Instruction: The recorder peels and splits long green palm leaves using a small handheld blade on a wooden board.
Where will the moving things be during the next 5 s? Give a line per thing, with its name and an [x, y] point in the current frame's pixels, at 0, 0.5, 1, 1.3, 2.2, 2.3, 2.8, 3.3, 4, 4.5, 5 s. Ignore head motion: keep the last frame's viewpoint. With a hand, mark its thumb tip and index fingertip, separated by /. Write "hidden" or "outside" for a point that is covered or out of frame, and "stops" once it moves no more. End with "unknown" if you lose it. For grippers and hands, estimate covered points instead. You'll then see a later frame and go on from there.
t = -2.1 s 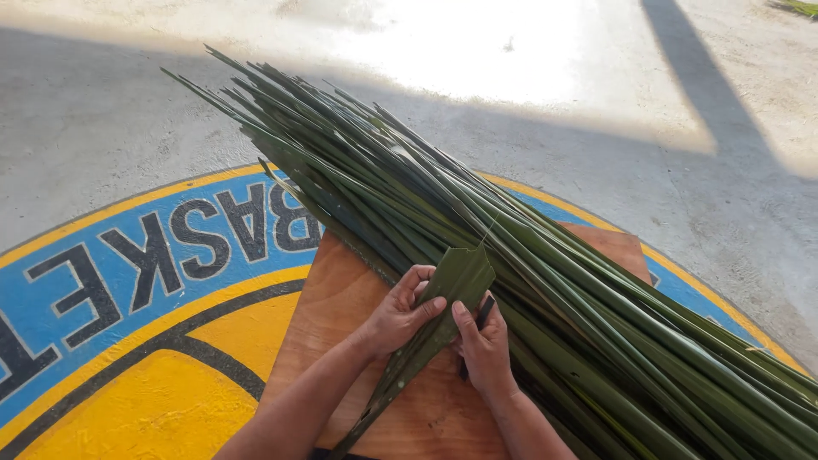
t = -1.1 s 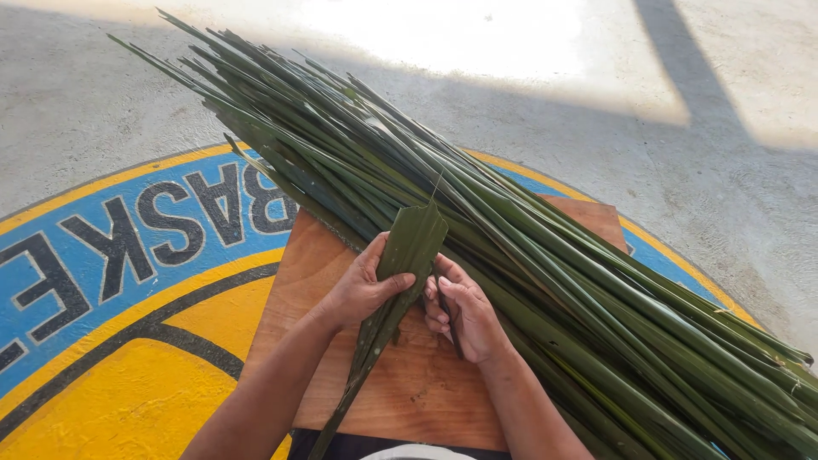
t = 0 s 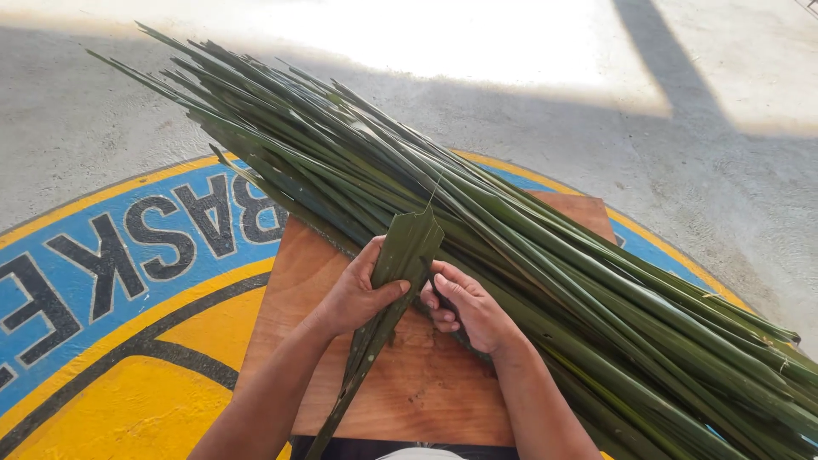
small black blade: [444, 299] [449, 308] [450, 309] [450, 310] [425, 285] [425, 286] [424, 283] [425, 284] [443, 280] [450, 278] [452, 278]
left hand: [406, 288]/[406, 244] [407, 289]/[407, 245] [407, 288]/[407, 245] [409, 285]/[409, 243] [407, 288]/[407, 245] [408, 287]/[406, 245] [409, 288]/[403, 245] [410, 288]/[404, 246] [420, 299]/[416, 253] [418, 295]/[419, 256] [420, 295]/[421, 258]
right hand: [439, 278]/[419, 264] [438, 281]/[420, 272] [437, 286]/[416, 273] [437, 283]/[415, 266] [433, 290]/[417, 282] [432, 291]/[415, 275] [429, 292]/[411, 267] [430, 293]/[411, 270] [427, 287]/[416, 276] [422, 281]/[420, 272] [429, 278]/[424, 272]

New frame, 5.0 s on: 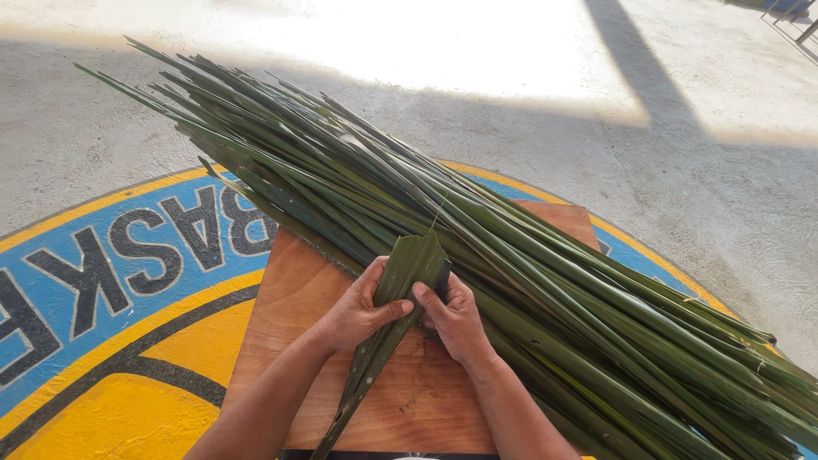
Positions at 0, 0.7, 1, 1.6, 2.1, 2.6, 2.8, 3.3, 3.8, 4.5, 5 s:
small black blade: [442, 286] [436, 308] [430, 316] [431, 318] [441, 284] [436, 295] [437, 291] [441, 303] [433, 295] [427, 286] [433, 285]
left hand: [411, 303]/[412, 267] [403, 296]/[399, 260] [401, 298]/[398, 261] [401, 296]/[397, 257] [245, 227]/[222, 218] [193, 236]/[147, 235] [304, 217]/[295, 196] [420, 311]/[423, 290] [412, 293]/[418, 282] [411, 298]/[417, 283] [412, 305]/[416, 281]
right hand: [420, 287]/[415, 281] [431, 283]/[411, 263] [423, 290]/[406, 290] [423, 290]/[406, 291] [421, 289]/[420, 293] [418, 291]/[418, 296] [419, 293]/[419, 296] [449, 275]/[428, 288] [431, 280]/[416, 265] [430, 288]/[419, 274] [427, 291]/[424, 261]

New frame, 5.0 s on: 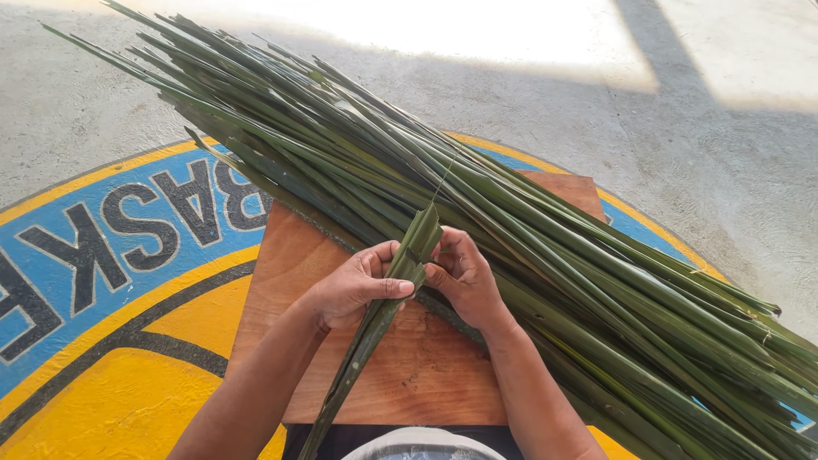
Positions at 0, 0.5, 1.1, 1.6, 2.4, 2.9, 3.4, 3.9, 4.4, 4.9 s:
small black blade: [432, 266] [454, 267] [458, 267] [462, 267] [463, 258] [466, 257] [473, 253] [468, 258] stops
short green leaf scrap: hidden [432, 241] [430, 248] [437, 319] stops
left hand: [409, 286]/[414, 261] [408, 299]/[421, 272] [399, 289]/[410, 261] [410, 298]/[410, 266] [407, 285]/[416, 256] [406, 268]/[424, 258] [413, 268]/[421, 258] stops
right hand: [426, 271]/[423, 240] [428, 268]/[442, 221] [455, 243]/[449, 223] [432, 258]/[446, 220] [430, 255]/[442, 228] [432, 258]/[435, 256] [446, 252]/[438, 238] [436, 255]/[433, 243] stops

